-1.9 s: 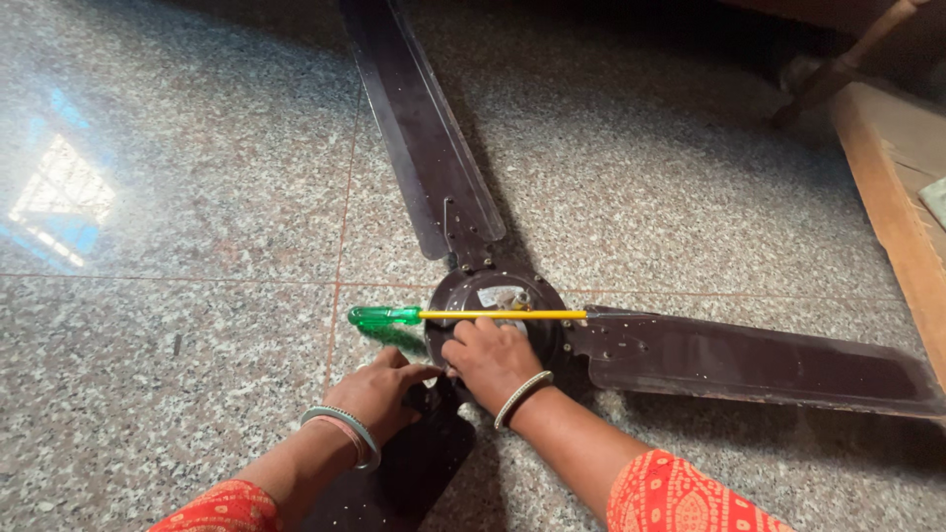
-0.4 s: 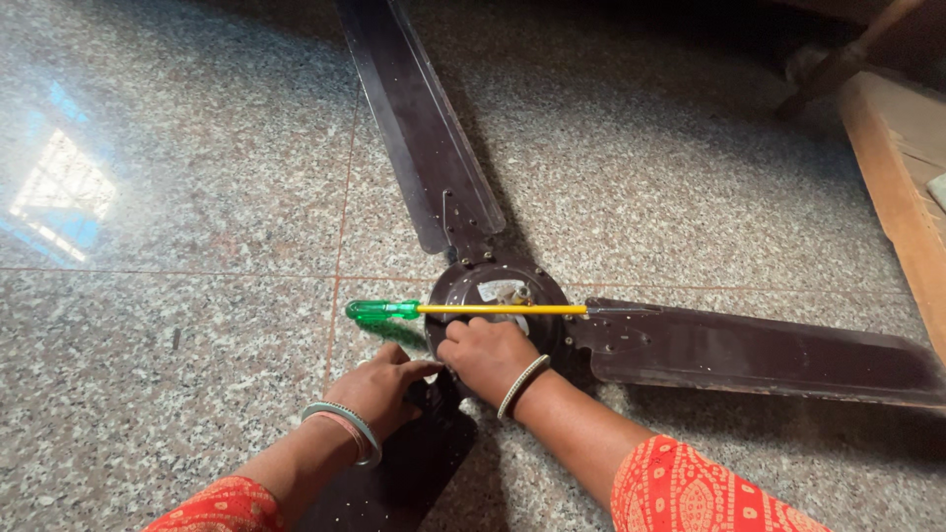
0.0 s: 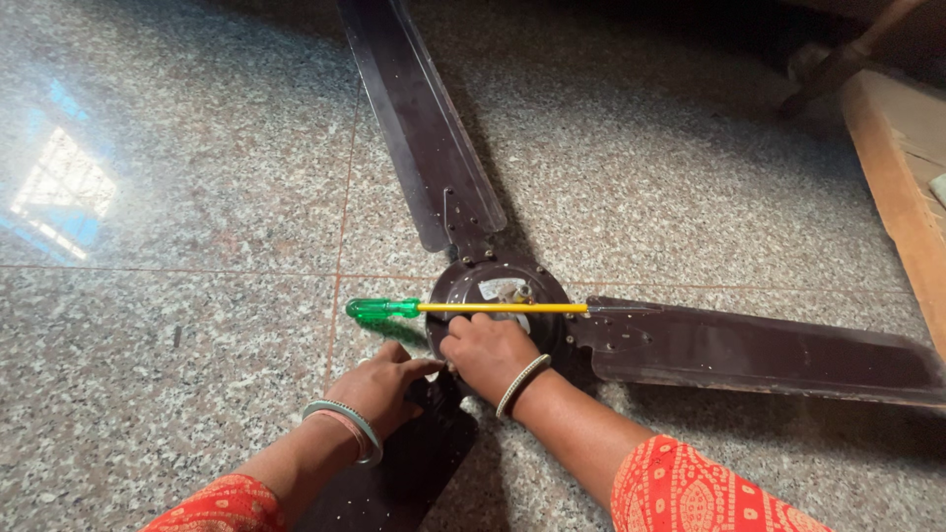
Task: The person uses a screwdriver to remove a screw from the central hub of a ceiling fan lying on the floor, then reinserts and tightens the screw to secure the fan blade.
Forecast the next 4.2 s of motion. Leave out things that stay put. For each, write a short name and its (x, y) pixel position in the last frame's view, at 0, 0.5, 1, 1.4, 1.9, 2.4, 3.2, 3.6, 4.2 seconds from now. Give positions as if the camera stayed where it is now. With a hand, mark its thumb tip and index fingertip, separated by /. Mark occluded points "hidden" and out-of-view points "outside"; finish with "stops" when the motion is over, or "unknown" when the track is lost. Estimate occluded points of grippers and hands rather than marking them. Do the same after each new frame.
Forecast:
green-handled screwdriver with yellow shaft: (467, 307) (467, 307) (467, 307) (467, 307) (467, 307) (467, 307) (465, 309) (465, 303) (408, 194)
left hand: (415, 416)/(440, 364) (414, 416)/(439, 364) (414, 415)/(439, 363) (415, 416)/(440, 363) (415, 412)/(440, 364) (413, 415)/(439, 365) (411, 414)/(434, 367) (410, 414)/(429, 358) (443, 339)/(437, 273)
right hand: (458, 358)/(459, 356) (459, 367)/(457, 353) (456, 361)/(459, 358) (456, 364)/(460, 360) (457, 360)/(456, 356) (451, 368)/(459, 356) (479, 307)/(469, 305) (481, 302)/(469, 295) (463, 247)/(454, 227)

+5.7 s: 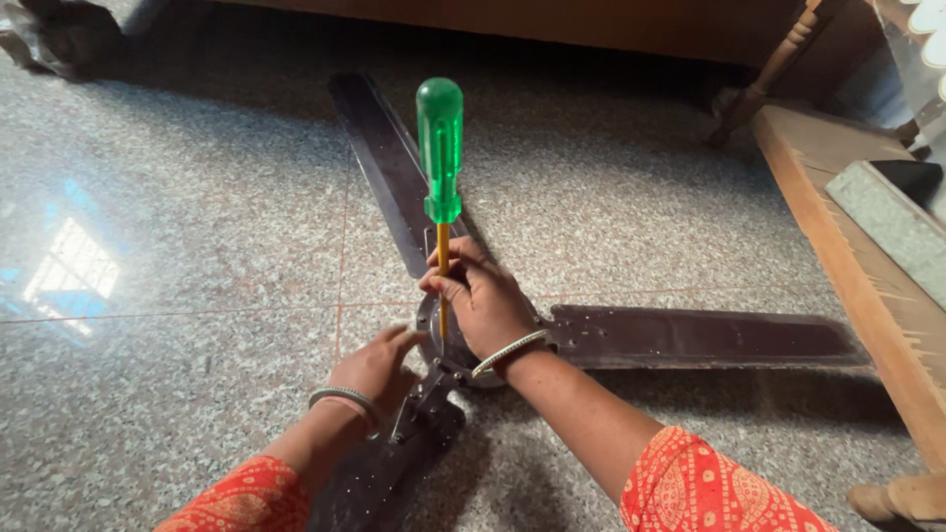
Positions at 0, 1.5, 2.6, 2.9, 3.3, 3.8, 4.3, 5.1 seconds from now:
green-handled screwdriver with yellow shaft: (443, 236) (439, 243) (436, 248) (439, 247) (437, 252) (444, 246) (446, 250) (462, 234)

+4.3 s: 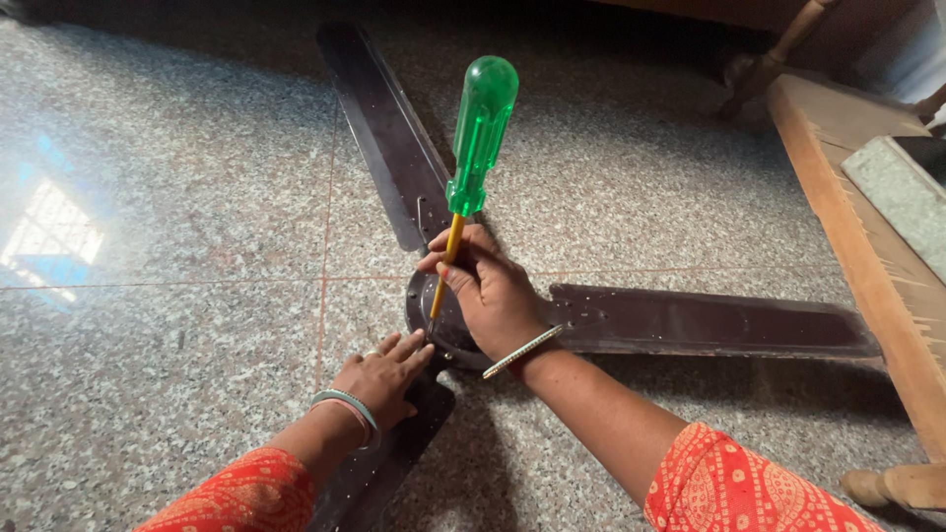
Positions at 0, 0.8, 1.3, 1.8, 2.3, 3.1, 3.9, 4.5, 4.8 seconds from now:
green-handled screwdriver with yellow shaft: (457, 226) (476, 209) (476, 213) (479, 209) stops
right hand: (443, 262)/(435, 252) (454, 249)/(451, 237) (448, 256)/(454, 242) stops

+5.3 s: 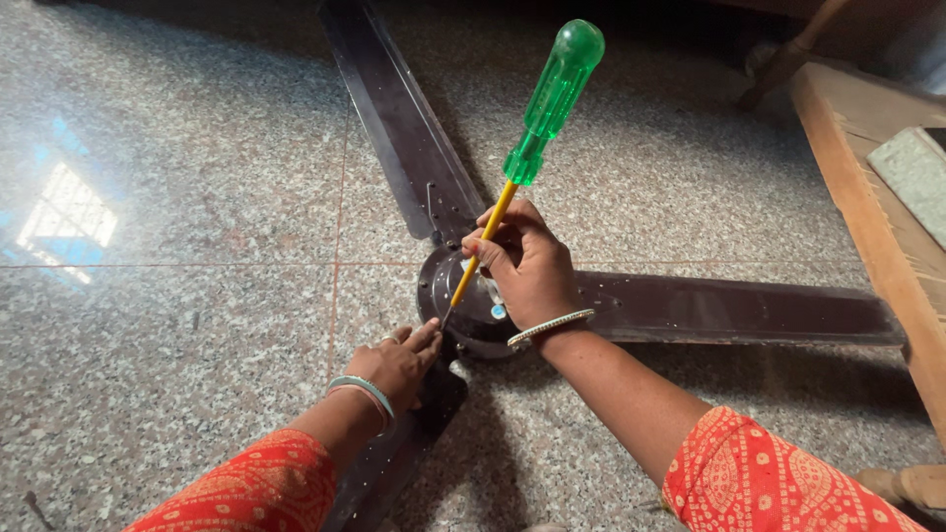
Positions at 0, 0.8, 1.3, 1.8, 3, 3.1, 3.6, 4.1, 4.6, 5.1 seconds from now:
green-handled screwdriver with yellow shaft: (507, 192) (501, 192) (492, 187) (482, 197) (464, 210) (463, 212) (457, 219) (458, 200) (433, 211) (435, 201)
left hand: (412, 404)/(441, 332) (410, 403)/(440, 335) (408, 409)/(413, 323) (409, 410)/(413, 325) stops
right hand: (472, 238)/(481, 227) (467, 238)/(476, 227) (461, 243)/(471, 227) (449, 250)/(461, 234) (439, 261)/(452, 231) (438, 261)/(458, 225) (432, 268)/(453, 217) (437, 256)/(437, 236) (424, 268)/(431, 240) (427, 263)/(440, 227)

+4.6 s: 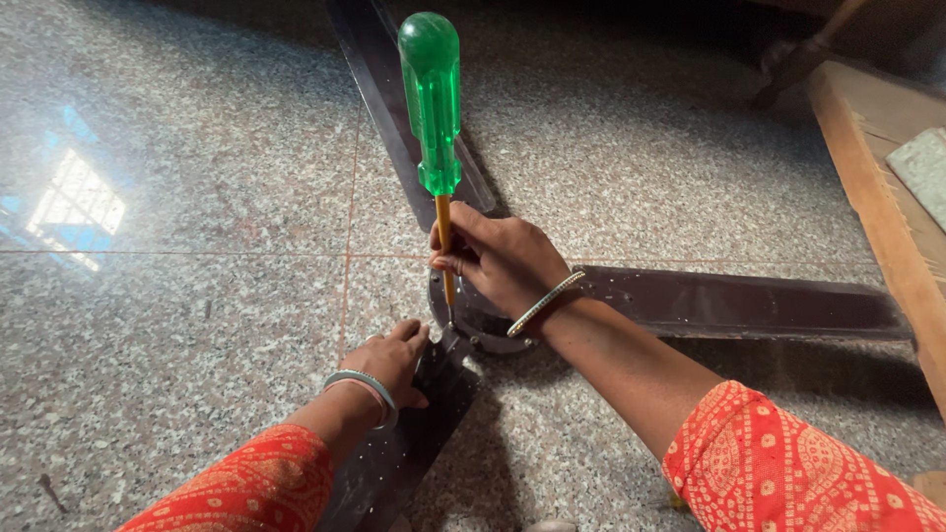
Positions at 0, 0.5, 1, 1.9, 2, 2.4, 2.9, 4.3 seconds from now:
green-handled screwdriver with yellow shaft: (442, 205) (444, 196) (473, 192) (477, 198) (469, 202) (465, 185) (476, 172) (438, 171)
right hand: (432, 263)/(440, 235) (436, 258)/(449, 222) (451, 257)/(463, 232) (449, 261)/(466, 223) (448, 266)/(464, 236) (446, 261)/(447, 241) (457, 251)/(445, 236) (438, 265)/(432, 248)

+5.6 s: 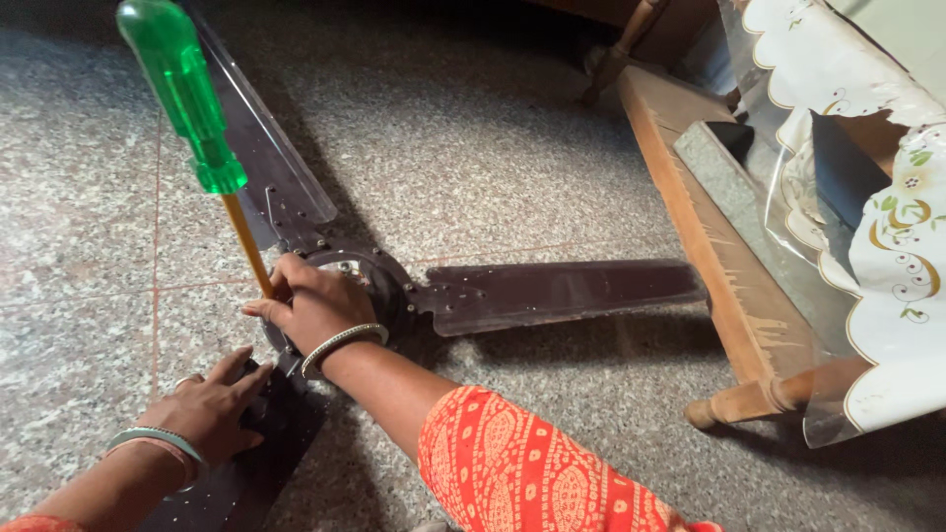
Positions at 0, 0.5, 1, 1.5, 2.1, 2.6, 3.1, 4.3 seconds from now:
green-handled screwdriver with yellow shaft: (234, 208) (239, 190) (253, 191) (262, 198) (266, 209) (267, 193) (271, 207) (272, 217)
left hand: (257, 442)/(273, 362) (253, 439)/(267, 356) (252, 443)/(269, 362) (317, 306)/(255, 206) (273, 233)/(265, 213) (278, 221)/(267, 205) (279, 230)/(269, 212) (280, 232)/(265, 217)
right hand: (247, 312)/(281, 295) (250, 265)/(266, 246) (205, 165)/(277, 51) (207, 136)/(243, 52) (209, 168)/(240, 79) (209, 144)/(246, 31) (201, 154)/(227, 12) (224, 155)/(234, 21)

